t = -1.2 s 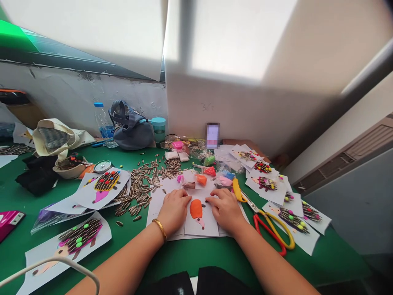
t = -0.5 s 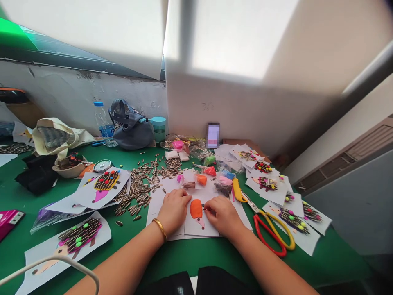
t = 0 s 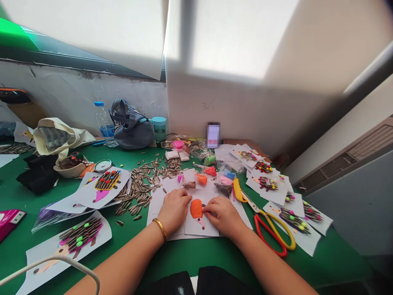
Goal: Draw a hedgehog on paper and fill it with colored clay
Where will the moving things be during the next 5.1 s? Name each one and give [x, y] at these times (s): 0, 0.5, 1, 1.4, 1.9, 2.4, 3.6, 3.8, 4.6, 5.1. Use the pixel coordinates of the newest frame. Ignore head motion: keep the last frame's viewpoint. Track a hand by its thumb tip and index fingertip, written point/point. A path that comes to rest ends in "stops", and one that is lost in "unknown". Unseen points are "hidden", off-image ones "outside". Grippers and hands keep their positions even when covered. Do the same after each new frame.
right hand: [207, 211]/[203, 212] [210, 214]/[205, 213] [211, 214]/[204, 212] [211, 213]/[204, 210] [211, 214]/[203, 212] [212, 214]/[204, 213] [212, 211]/[202, 205] [213, 213]/[204, 210] [213, 216]/[203, 214] [215, 210]/[207, 193]

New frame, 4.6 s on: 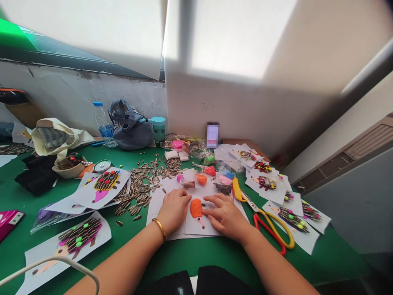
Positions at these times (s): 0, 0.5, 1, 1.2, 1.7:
left hand: [188, 201]/[193, 200] [187, 203]/[195, 201] [185, 205]/[195, 205] [186, 206]/[195, 206] [193, 213]/[199, 193]
right hand: [212, 216]/[203, 214] [215, 209]/[206, 193] stops

